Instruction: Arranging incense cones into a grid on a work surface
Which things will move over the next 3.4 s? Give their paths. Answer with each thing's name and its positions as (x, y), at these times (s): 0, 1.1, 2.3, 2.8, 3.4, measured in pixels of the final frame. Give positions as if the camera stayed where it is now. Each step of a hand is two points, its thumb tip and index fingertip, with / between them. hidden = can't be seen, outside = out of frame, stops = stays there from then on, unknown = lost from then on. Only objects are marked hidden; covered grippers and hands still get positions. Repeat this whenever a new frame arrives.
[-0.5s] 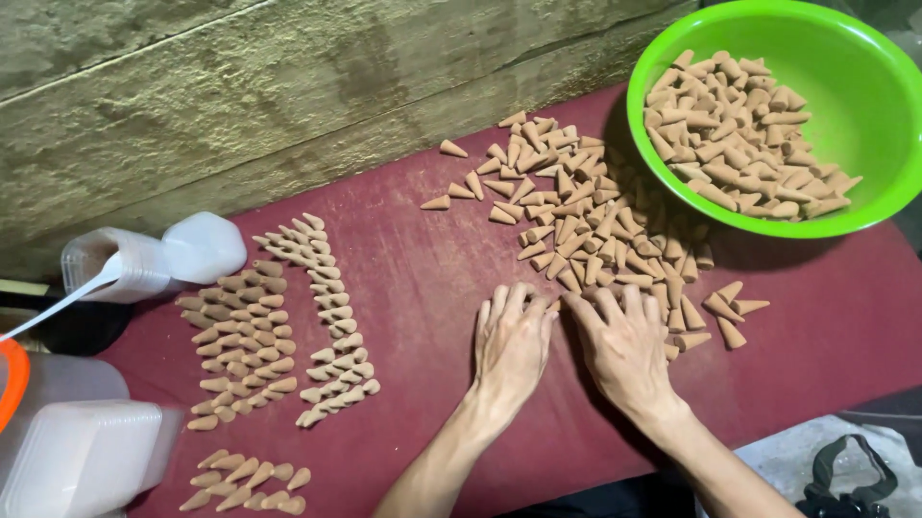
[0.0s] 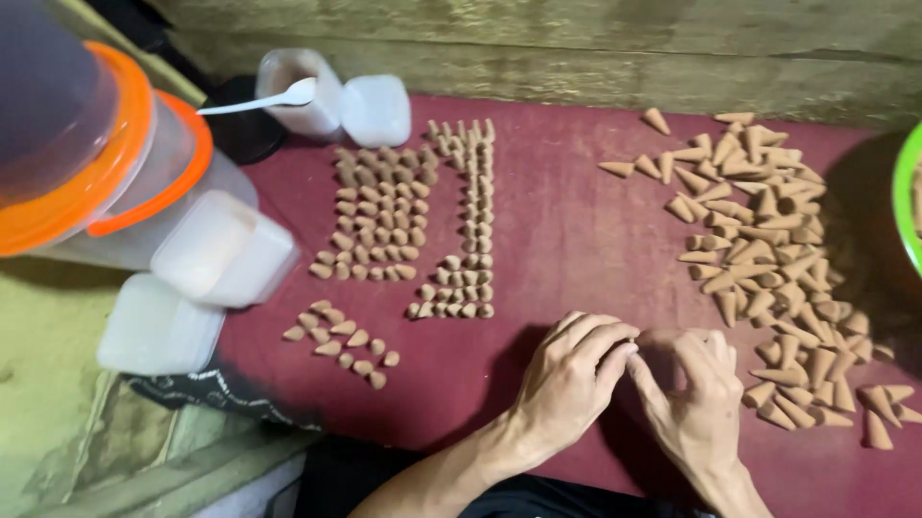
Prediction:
left hand: (631, 342)/(632, 329) (278, 389)/(261, 370) (287, 379)/(272, 367) (538, 353)/(534, 347) (700, 299)/(700, 285)
right hand: (628, 355)/(640, 345) (280, 380)/(280, 361) (305, 367)/(312, 333) (606, 331)/(626, 317) (710, 302)/(726, 274)

